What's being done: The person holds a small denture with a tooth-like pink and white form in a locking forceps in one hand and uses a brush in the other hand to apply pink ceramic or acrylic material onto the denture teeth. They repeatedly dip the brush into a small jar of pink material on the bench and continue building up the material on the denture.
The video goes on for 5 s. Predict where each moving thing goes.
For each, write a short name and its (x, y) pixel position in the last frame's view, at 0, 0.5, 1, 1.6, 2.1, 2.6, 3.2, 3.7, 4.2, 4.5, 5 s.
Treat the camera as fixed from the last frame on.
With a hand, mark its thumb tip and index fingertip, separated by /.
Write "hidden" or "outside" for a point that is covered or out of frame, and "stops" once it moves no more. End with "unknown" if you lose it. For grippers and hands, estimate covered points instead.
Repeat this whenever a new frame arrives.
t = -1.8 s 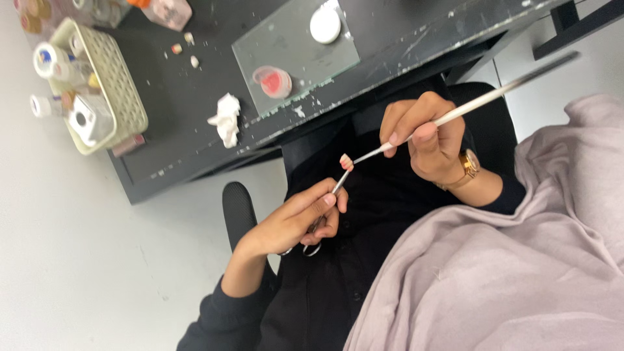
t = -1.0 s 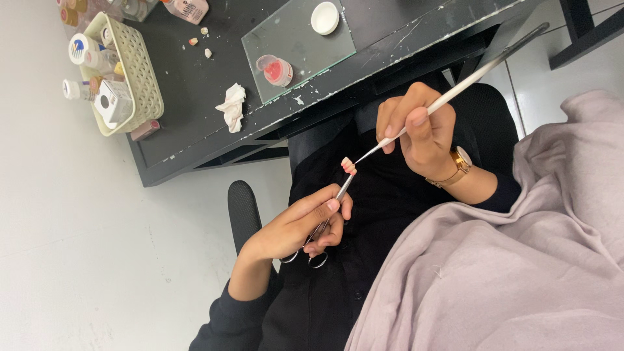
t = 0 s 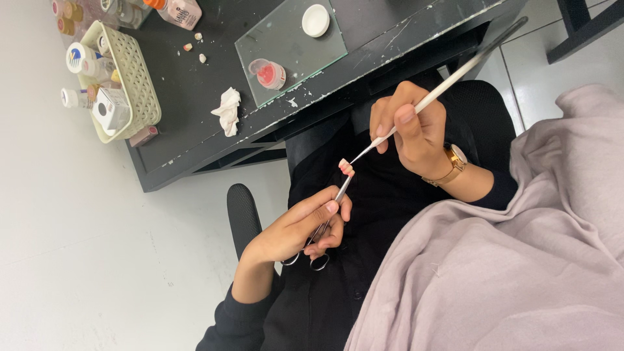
white-handled fine brush: (435, 94) (445, 91) (456, 102) (425, 93) (416, 94) (410, 87) (349, 103) (322, 132) (319, 133) (319, 134) (314, 147)
steel locking forceps: (328, 215) (333, 221) (338, 236) (330, 211) (330, 208) (322, 206) (288, 207) (277, 219) (276, 222) (276, 224) (258, 226)
small pink and white denture: (346, 168) (350, 170) (353, 184) (351, 162) (350, 160) (342, 155) (303, 160) (287, 177) (285, 180) (284, 180) (255, 184)
left hand: (333, 200)/(342, 220) (337, 205)/(347, 222) (343, 217)/(353, 236) (337, 194)/(347, 211) (336, 192)/(345, 210) (329, 186)/(339, 206) (293, 190)/(302, 205) (279, 203)/(289, 217) (278, 205)/(288, 221) (277, 208)/(287, 222) (254, 211)/(265, 224)
right hand: (407, 114)/(389, 126) (425, 105)/(400, 119) (439, 117)/(406, 136) (427, 90)/(403, 106) (413, 93)/(393, 111) (411, 83)/(392, 101) (337, 103)/(341, 114) (309, 136)/(315, 143) (307, 139)/(312, 143) (305, 139)/(311, 146) (297, 150)/(302, 149)

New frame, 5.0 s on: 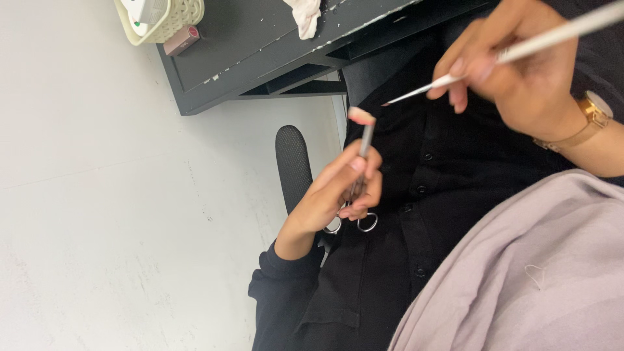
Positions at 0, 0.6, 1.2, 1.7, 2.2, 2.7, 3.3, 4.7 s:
white-handled fine brush: (507, 55) (415, 183) (415, 145) (411, 152) (289, 219) (329, 215) (323, 217) (323, 205)
steel locking forceps: (358, 177) (338, 182) (331, 165) (309, 169) (275, 197) (307, 191) (298, 195) (315, 187)
small pink and white denture: (361, 116) (291, 150) (309, 132) (279, 119) (249, 149) (282, 148) (274, 151) (297, 147)
left hand: (356, 156)/(366, 177) (324, 173)/(344, 177) (322, 164)/(350, 169) (296, 160)/(323, 170) (257, 193)/(293, 193) (291, 189)/(329, 169) (280, 189)/(323, 190) (299, 189)/(334, 167)
right hand: (476, 57)/(467, 61) (412, 191)/(408, 182) (410, 155)/(411, 145) (396, 141)/(443, 116) (283, 213)/(291, 210) (318, 193)/(318, 204) (313, 203)/(320, 206) (316, 197)/(326, 190)

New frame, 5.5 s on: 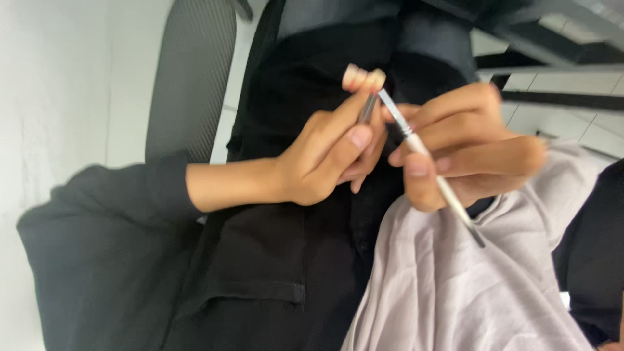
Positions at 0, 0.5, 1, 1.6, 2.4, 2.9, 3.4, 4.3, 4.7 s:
white-handled fine brush: (429, 166) (436, 182) (433, 185) (420, 189) (415, 172) (416, 167) (513, 152) (544, 191) (533, 189)
steel locking forceps: (362, 133) (360, 136) (357, 136) (352, 137) (351, 134) (355, 132) (348, 140) (351, 149) (350, 151)
small pink and white denture: (363, 79) (361, 77) (355, 74) (353, 76) (353, 70) (359, 68) (384, 38) (393, 58) (391, 63)
left hand: (357, 134)/(383, 78) (361, 134)/(397, 103) (353, 134)/(389, 112) (349, 134)/(386, 117) (349, 131)/(381, 119) (355, 126)/(390, 100) (357, 87)/(352, 135) (363, 103)/(347, 151) (362, 107)/(346, 154)
right hand: (410, 141)/(453, 138) (412, 145)/(455, 152) (411, 152)/(448, 159) (395, 152)/(434, 161) (389, 145)/(433, 154) (391, 132)/(433, 147) (473, 135)/(489, 98) (476, 167)/(492, 108) (469, 168)/(487, 107)

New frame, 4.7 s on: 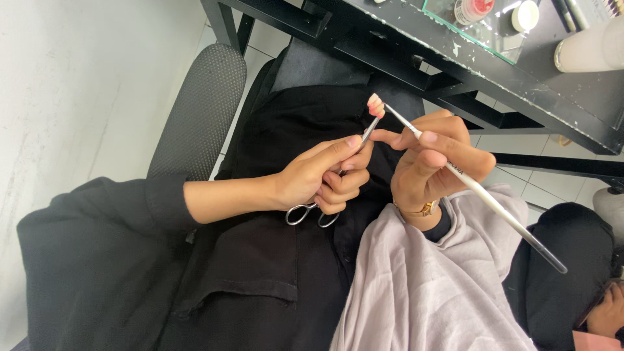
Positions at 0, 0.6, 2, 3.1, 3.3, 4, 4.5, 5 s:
white-handled fine brush: (468, 181) (470, 187) (477, 180) (588, 33) (588, 25) (583, 28) (565, 109) (523, 155)
small pink and white denture: (375, 105) (377, 107) (380, 105) (383, 102) (385, 102) stops
left hand: (354, 134)/(341, 169) (356, 136)/(343, 169) (358, 133)/(345, 166) (363, 131)/(347, 164) stops
right hand: (429, 168)/(437, 132) (432, 173)/(440, 141) (441, 169)/(448, 142) (559, 10)/(553, 7) outside outside (548, 102)/(530, 81) (486, 158)/(476, 115)

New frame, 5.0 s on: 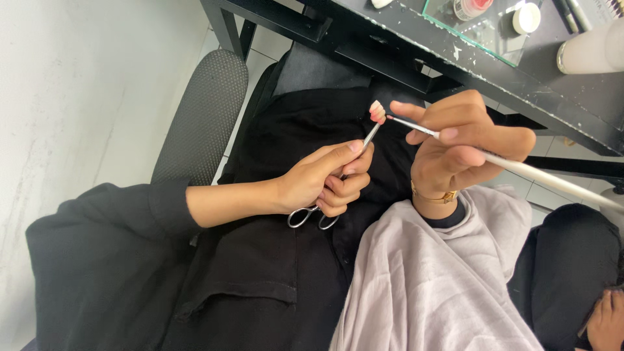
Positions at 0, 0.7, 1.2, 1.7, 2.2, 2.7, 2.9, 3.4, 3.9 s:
white-handled fine brush: (507, 164) (500, 163) (500, 162) (500, 160) (503, 160) (510, 158) (553, 120) (581, 12) (591, 19)
left hand: (357, 140)/(343, 172) (361, 143)/(348, 175) (362, 142)/(349, 175) (362, 141)/(349, 175) (363, 143)/(350, 176) (361, 144)/(347, 175) (361, 144)/(344, 175) (366, 152)/(340, 177) (366, 148)/(343, 176)
right hand: (470, 167)/(461, 122) (440, 142)/(447, 119) (438, 136)/(446, 119) (439, 139)/(447, 118) (442, 135)/(450, 117) (458, 139)/(460, 113) (533, 108)/(528, 83) outside (565, 2)/outside

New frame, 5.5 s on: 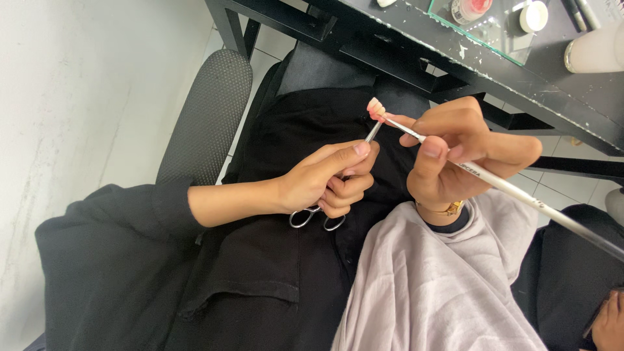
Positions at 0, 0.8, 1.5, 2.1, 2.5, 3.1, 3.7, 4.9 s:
white-handled fine brush: (497, 182) (493, 188) (496, 188) (498, 189) (499, 187) (504, 183) (592, 50) (580, 70)
right hand: (430, 136)/(469, 137) (419, 139)/(455, 139) (421, 136)/(459, 138) (424, 136)/(463, 140) (424, 135)/(462, 139) (433, 130)/(470, 136) (568, 15)/(583, 25) (536, 37)/(552, 42)

